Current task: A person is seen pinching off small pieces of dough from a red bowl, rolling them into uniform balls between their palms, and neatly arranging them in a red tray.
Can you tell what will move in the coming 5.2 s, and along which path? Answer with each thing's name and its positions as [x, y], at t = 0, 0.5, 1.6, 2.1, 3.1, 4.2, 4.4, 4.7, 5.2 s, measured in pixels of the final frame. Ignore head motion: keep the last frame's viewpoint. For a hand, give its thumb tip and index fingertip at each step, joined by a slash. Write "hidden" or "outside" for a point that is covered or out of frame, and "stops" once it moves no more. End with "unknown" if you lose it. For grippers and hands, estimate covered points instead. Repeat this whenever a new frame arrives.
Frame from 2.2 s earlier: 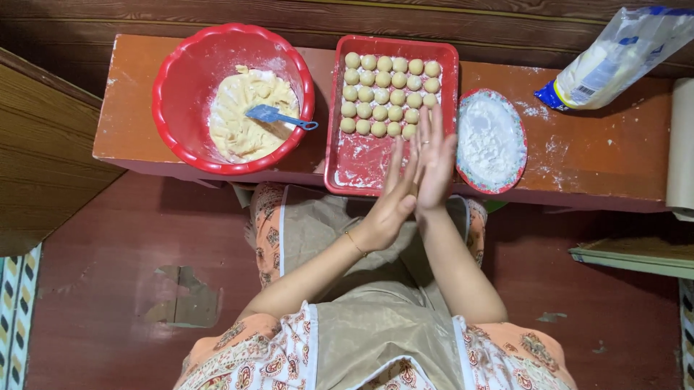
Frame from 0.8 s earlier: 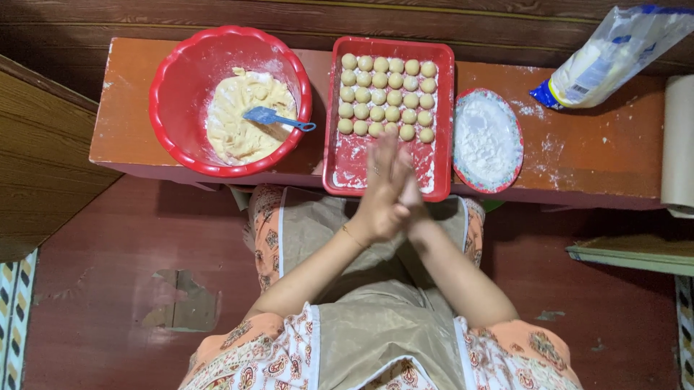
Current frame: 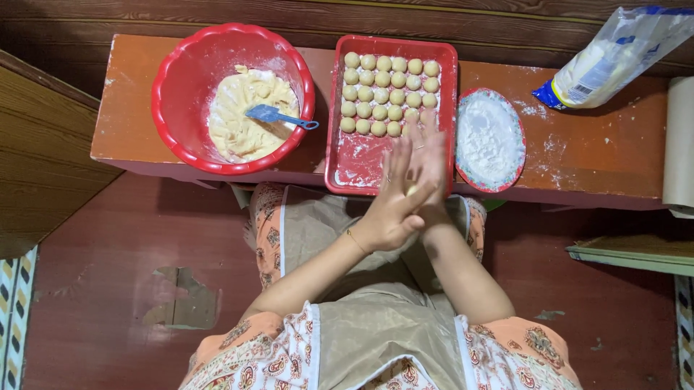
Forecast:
small dough ball: [412, 191] [395, 186] [395, 188] [401, 188] [381, 180] [359, 181] [360, 162] [351, 146] [345, 142]
left hand: [422, 226]/[441, 185] [392, 193]/[397, 135] [384, 174]/[382, 132] [396, 184]/[391, 142] [378, 153]/[393, 135] [333, 153]/[372, 153] [320, 158]/[352, 155] [278, 165]/[291, 157] [279, 169]/[290, 164]
right hand: [442, 145]/[426, 113] [402, 136]/[389, 119] [415, 150]/[411, 126] [432, 142]/[428, 110] [395, 148]/[387, 113] [363, 192]/[349, 170] [359, 176]/[354, 151] [349, 159]/[347, 138] [346, 150]/[340, 132]

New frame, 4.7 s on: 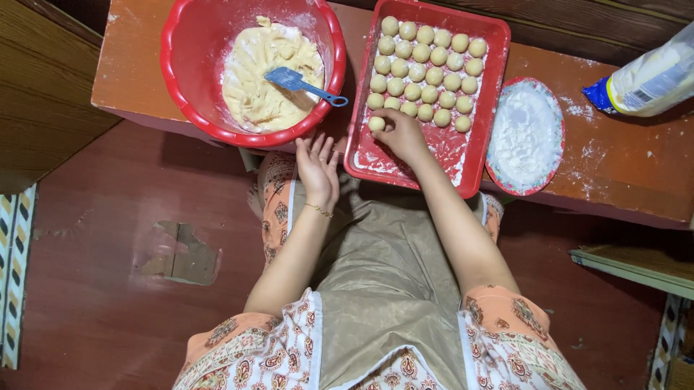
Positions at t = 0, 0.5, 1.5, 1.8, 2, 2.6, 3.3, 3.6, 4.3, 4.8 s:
blue spatula: [300, 85] [300, 85] [300, 85] [300, 85] [300, 85] [308, 92] [321, 97] [324, 96] [319, 98] [306, 102]
red bowl of dough: [254, 62] [254, 62] [254, 62] [254, 62] [254, 62] [261, 68] [277, 78] stops
left hand: [297, 138]/[311, 130] [297, 142]/[309, 137] [303, 140]/[314, 136] [305, 140]/[317, 133] [304, 139]/[317, 130] [306, 126]/[316, 138] [334, 158]/[334, 164] [293, 108]/[285, 108] [297, 115]/[277, 119] [302, 137]/[284, 120]
right hand: [372, 138]/[374, 114] [369, 128]/[366, 107] [367, 129]/[371, 105] [369, 130]/[376, 108] [381, 117]/[384, 105] [341, 110]/[337, 94] [345, 122]/[351, 111] [345, 130]/[344, 114] [341, 131]/[340, 112] [329, 125]/[329, 115]

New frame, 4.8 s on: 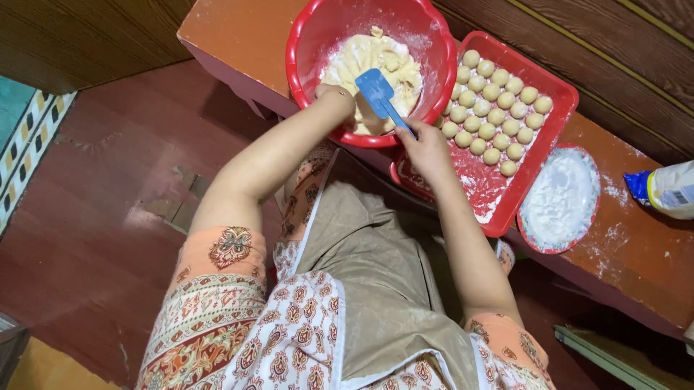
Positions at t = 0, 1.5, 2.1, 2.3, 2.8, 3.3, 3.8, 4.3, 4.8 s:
piece of dough: hidden hidden hidden hidden [346, 95] [400, 98] [468, 160] [479, 167] [470, 170]
blue spatula: [383, 101] [374, 107] [369, 108] [360, 108] [360, 119] [365, 82] stops
left hand: [357, 133]/[344, 112] [344, 123]/[342, 105] [344, 117]/[341, 104] [342, 115]/[337, 104] [353, 105]/[345, 92] [391, 102]/[400, 86] [453, 167]/[463, 148] [470, 173]/[472, 156] [473, 169]/[468, 162]
right hand: [398, 128]/[399, 119] [391, 124]/[395, 117] [385, 119]/[387, 115] [373, 121]/[377, 117] [369, 122]/[371, 119] [428, 110]/[422, 97] [460, 161]/[471, 151] [481, 177]/[494, 163] [485, 172]/[488, 165]

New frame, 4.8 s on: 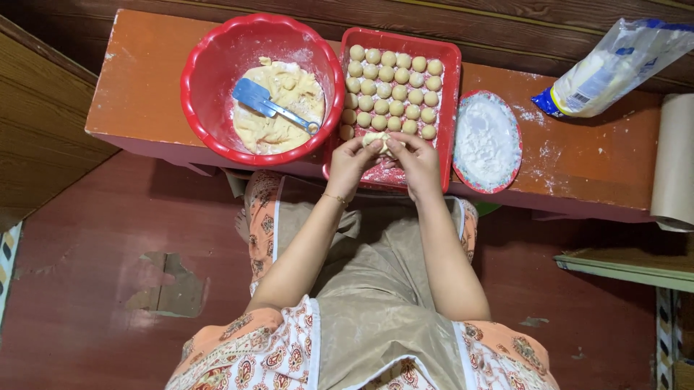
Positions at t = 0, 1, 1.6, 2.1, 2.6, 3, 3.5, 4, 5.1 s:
piece of dough: [380, 142] [374, 138] [374, 149] [373, 159] [400, 168] [402, 167] [384, 165] [377, 176] [406, 163]
left hand: [381, 141]/[378, 137] [370, 126]/[380, 127] [370, 127]/[388, 122] [365, 122]/[378, 115] [398, 158]/[397, 134] [400, 160]/[401, 132] [355, 134]/[376, 100] [371, 134]/[362, 96] [402, 149]/[401, 108]
right hand: [390, 139]/[392, 132] [379, 149]/[374, 123] [388, 144]/[395, 110] [374, 157]/[369, 123] [427, 127]/[431, 93] [440, 118]/[438, 83] [401, 132]/[401, 102] [391, 150]/[385, 125] [436, 123]/[433, 100]

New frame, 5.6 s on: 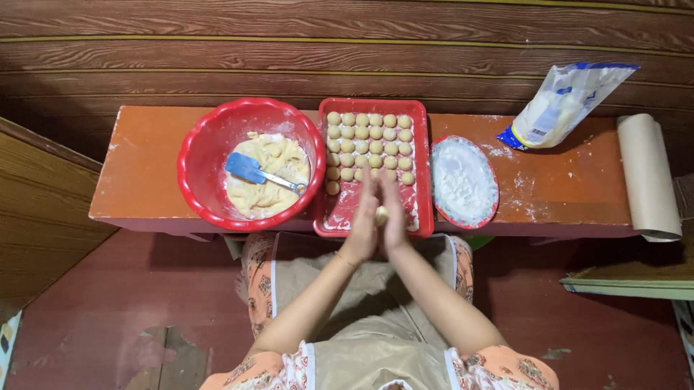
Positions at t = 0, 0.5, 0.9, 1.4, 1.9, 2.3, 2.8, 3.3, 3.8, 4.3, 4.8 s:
piece of dough: [381, 216] [384, 211] [387, 208] [384, 207] [379, 213] [380, 216] [364, 220] [363, 223] [362, 225] [380, 223] [382, 216]
left hand: [372, 197]/[367, 165] [385, 197]/[374, 164] [388, 206]/[379, 176] [378, 200]/[367, 170] [372, 206]/[362, 180] [378, 214]/[375, 187] [362, 198]/[357, 169] [352, 197]/[341, 168] [355, 202]/[343, 175] [375, 212]/[378, 188] [381, 219]/[375, 188]
right hand: [397, 184]/[390, 164] [416, 175]/[410, 158] [399, 174]/[394, 157] [393, 175]/[389, 160] [383, 189]/[378, 171] [384, 187]/[387, 164] [374, 200]/[373, 176] [364, 210]/[358, 185] [371, 208]/[362, 184] [399, 192]/[390, 165] [400, 186]/[404, 159]

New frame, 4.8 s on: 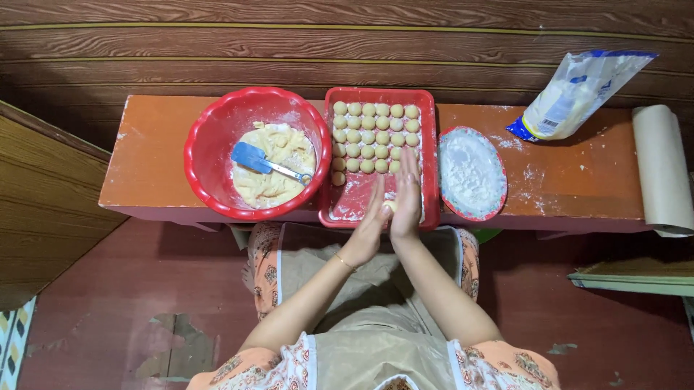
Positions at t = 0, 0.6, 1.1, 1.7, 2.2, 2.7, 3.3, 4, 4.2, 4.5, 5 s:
piece of dough: [389, 207] [375, 210] [375, 206] [390, 205] [396, 208] [386, 207] [376, 215] [395, 208] [378, 198] [381, 195] [385, 200]
left hand: [388, 209]/[382, 178] [370, 189]/[363, 158] [367, 183]/[355, 155] [393, 205]/[382, 171] [379, 194]/[371, 166] [386, 193]/[378, 160] [377, 197]/[369, 164] [401, 213]/[399, 191] [383, 199]/[377, 187] [377, 194]/[377, 189] [385, 207]/[381, 193]
right hand: [408, 176]/[412, 149] [376, 194]/[369, 191] [380, 195]/[372, 180] [418, 175]/[411, 149] [403, 173]/[400, 153] [395, 175]/[387, 156] [389, 198]/[377, 173] [437, 167]/[435, 136] [394, 188]/[387, 175] [390, 194]/[392, 185] [383, 188]/[387, 178]

